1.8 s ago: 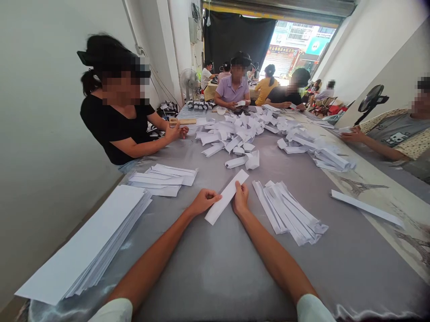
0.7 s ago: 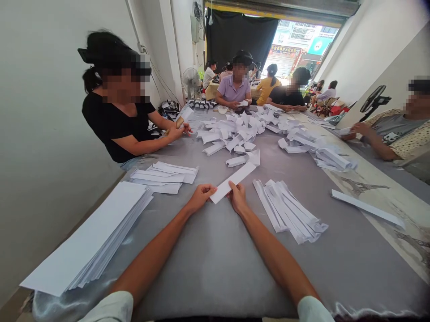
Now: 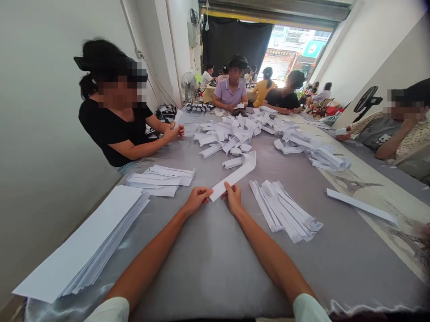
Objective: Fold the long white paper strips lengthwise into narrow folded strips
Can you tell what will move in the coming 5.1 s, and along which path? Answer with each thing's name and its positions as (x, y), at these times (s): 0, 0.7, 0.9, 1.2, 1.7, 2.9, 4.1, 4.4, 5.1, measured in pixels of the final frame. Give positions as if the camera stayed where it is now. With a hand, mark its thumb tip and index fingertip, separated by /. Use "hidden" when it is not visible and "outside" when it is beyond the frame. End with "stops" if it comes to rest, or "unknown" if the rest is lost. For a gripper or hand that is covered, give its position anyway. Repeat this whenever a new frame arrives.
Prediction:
long white paper strip: (232, 180) (230, 174) (232, 171) (228, 173) (225, 177) (221, 178) (216, 182) (215, 185) (216, 195)
right hand: (226, 181)/(226, 187) (214, 188)/(216, 193) (214, 188)/(215, 193) (212, 189)/(213, 191) (212, 190)/(213, 191) (219, 185)/(219, 200) (217, 187)/(218, 196) (217, 187)/(220, 197) (216, 188)/(222, 199)

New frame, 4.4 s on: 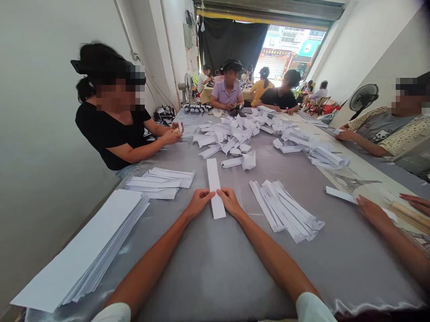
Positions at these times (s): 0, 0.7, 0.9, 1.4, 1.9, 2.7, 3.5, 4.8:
long white paper strip: (215, 187) (216, 197) (217, 200) (215, 208) (216, 216) (219, 231) (210, 218) (216, 215)
left hand: (217, 192)/(212, 201) (215, 190)/(213, 200) (216, 191)/(214, 201) (215, 190)/(212, 202) (215, 190)/(211, 201) (215, 190)/(208, 201) (219, 194)/(218, 189) (217, 196)/(217, 187)
right hand: (217, 189)/(220, 199) (216, 190)/(222, 201) (217, 189)/(221, 200) (217, 192)/(223, 201) (216, 192)/(222, 201) (218, 190)/(222, 200) (223, 183)/(222, 196) (225, 183)/(224, 189)

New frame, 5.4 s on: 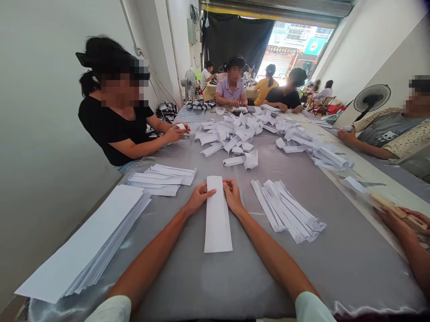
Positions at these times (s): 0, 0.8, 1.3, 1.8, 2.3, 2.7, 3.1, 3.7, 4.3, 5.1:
long white paper strip: (217, 212) (220, 211) (220, 212) (218, 214) (212, 198) (200, 186) (215, 194) (217, 209) (214, 208) (215, 221)
left hand: (217, 191)/(218, 184) (217, 189)/(216, 183) (214, 188)/(216, 183) (216, 190)/(212, 185) (202, 181)/(196, 180) (187, 175)/(182, 174) (194, 188)/(190, 185) (189, 207)/(186, 200) (186, 208)/(184, 202) (187, 210)/(187, 205)
right hand: (224, 183)/(223, 182) (220, 184)/(222, 181) (220, 187)/(222, 180) (218, 190)/(218, 181) (218, 193)/(216, 190) (227, 184)/(219, 185) (236, 198)/(237, 195) (243, 208)/(243, 205) (243, 210)/(241, 204) (252, 207)/(244, 215)

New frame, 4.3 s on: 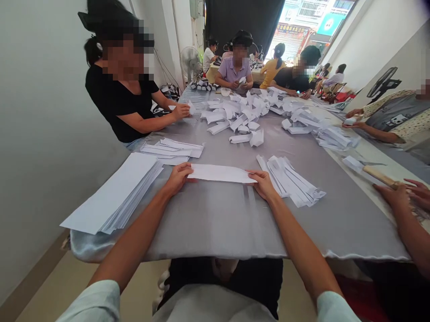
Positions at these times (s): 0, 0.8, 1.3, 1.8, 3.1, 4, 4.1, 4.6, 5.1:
long white paper strip: (222, 174) (223, 183) (222, 204) (225, 200) (229, 215) (229, 216) (229, 215) (228, 215) (225, 212)
left hand: (196, 171)/(194, 168) (197, 172)/(197, 170) (206, 177)/(204, 174) (211, 177)/(210, 168) (213, 191)/(222, 191) (218, 196)/(218, 199) (217, 195)/(217, 198) (213, 191)/(212, 193) (207, 185)/(207, 188)
right hand: (248, 175)/(246, 171) (257, 171)/(249, 178) (226, 186)/(220, 192) (224, 192)/(223, 193) (223, 198)/(229, 204) (222, 202)/(226, 207) stops

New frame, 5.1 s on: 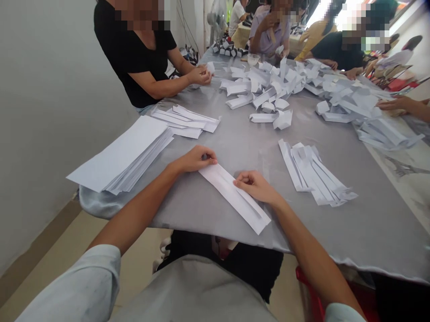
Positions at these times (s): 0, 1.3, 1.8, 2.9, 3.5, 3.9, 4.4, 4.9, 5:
long white paper strip: (232, 194) (215, 174) (211, 169) (212, 164) (210, 166) (212, 171) (206, 166) (213, 168) (214, 168)
left hand: (217, 162)/(216, 165) (201, 140)/(200, 145) (192, 136)/(192, 138) (227, 161)/(226, 164) (230, 165)/(228, 168) (234, 169)/(230, 172) (225, 162)/(224, 166) stops
right hand: (233, 183)/(238, 189) (233, 184)/(237, 191) (233, 183)/(235, 189) (240, 169)/(238, 173) (238, 170)/(236, 170) (236, 173)/(235, 175) (242, 170)/(241, 174) (248, 168)/(248, 173) (250, 167)/(249, 172)

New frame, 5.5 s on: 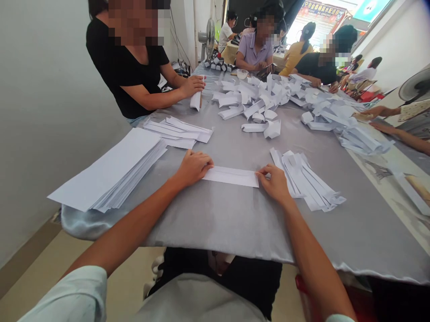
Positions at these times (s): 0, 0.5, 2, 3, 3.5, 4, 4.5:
long white paper strip: (226, 175) (233, 171) (225, 157) (233, 155) (228, 158) stops
left hand: (212, 165)/(210, 167) (202, 156)/(200, 159) (226, 191)/(228, 167) (202, 160)/(202, 162) (203, 155)/(202, 154) (204, 152)/(199, 150) (204, 153)/(199, 149)
right hand: (259, 173)/(257, 176) (265, 171)/(264, 174) (238, 178)/(235, 167) (259, 163)/(257, 160) (260, 163)/(263, 160) (259, 165)/(258, 162) (258, 166)/(257, 164)

